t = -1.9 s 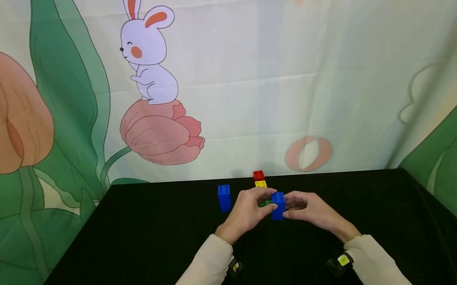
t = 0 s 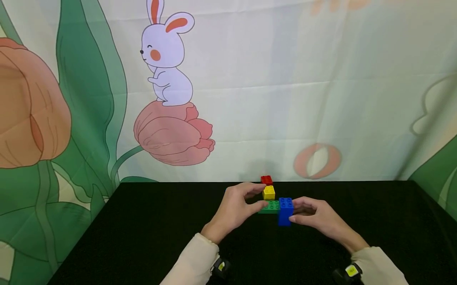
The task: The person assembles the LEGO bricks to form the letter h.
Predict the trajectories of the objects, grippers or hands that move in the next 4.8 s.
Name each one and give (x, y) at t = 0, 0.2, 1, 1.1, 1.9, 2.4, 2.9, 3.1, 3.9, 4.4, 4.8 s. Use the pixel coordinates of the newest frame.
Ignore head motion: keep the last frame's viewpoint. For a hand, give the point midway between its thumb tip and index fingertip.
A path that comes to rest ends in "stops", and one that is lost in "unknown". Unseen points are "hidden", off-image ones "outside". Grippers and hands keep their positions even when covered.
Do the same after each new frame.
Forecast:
tall blue LEGO brick: (233, 201) (233, 201) (233, 201) (233, 201) (233, 201) (233, 201) (233, 201) (234, 202) (245, 204) (253, 204) (260, 205)
left hand: (264, 191) (260, 188) (235, 177) (233, 177) (227, 185) (229, 193) (229, 194) (230, 194) (240, 196) (248, 196) (255, 197)

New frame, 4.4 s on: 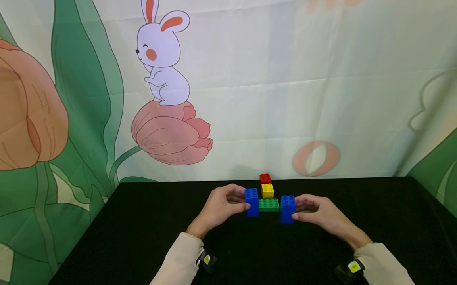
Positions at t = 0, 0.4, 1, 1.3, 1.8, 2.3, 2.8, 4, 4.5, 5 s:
tall blue LEGO brick: (252, 203) (259, 204) (265, 206) (267, 207) (270, 209) stops
left hand: (247, 195) (253, 195) (259, 198) (261, 199) (263, 200) (264, 200) (264, 200) (254, 191) (257, 193) (258, 196)

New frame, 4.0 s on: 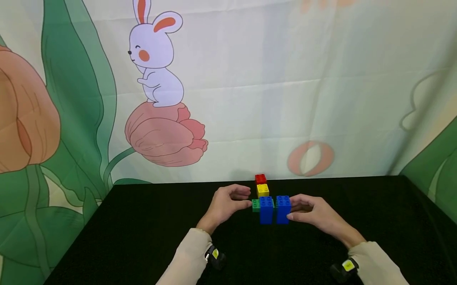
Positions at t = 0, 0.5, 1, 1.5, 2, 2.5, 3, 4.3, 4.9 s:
flat green LEGO brick: (256, 205) (256, 205) (254, 206) (254, 206) (253, 205) (256, 198) (255, 194) (260, 198) (265, 198)
left hand: (249, 192) (252, 193) (253, 197) (253, 199) (254, 198) (253, 194) (252, 187) (259, 189) (261, 191)

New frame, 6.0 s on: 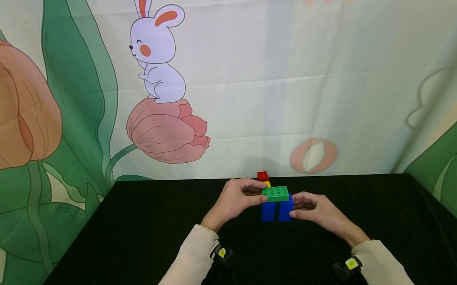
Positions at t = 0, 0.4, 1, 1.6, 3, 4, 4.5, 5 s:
right hand: (285, 201) (285, 201) (285, 201) (287, 200) (282, 187) (282, 189) stops

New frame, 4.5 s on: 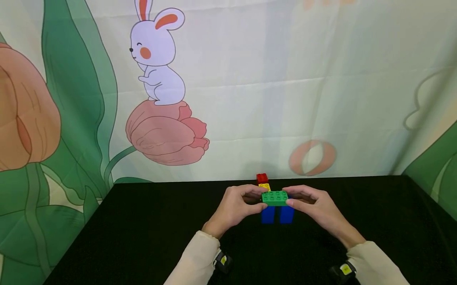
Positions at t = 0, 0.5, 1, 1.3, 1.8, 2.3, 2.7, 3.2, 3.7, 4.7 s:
left hand: (264, 194) (264, 193) (258, 185) (254, 182) (255, 182) stops

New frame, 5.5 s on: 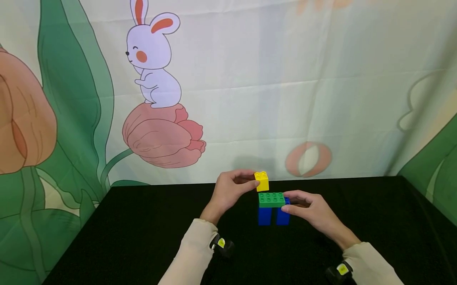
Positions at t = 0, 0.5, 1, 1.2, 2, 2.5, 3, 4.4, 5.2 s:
small yellow LEGO brick: (262, 181) (260, 178) (264, 184) (264, 186) (266, 190) stops
left hand: (255, 175) (254, 173) (257, 177) (258, 179) (259, 184) stops

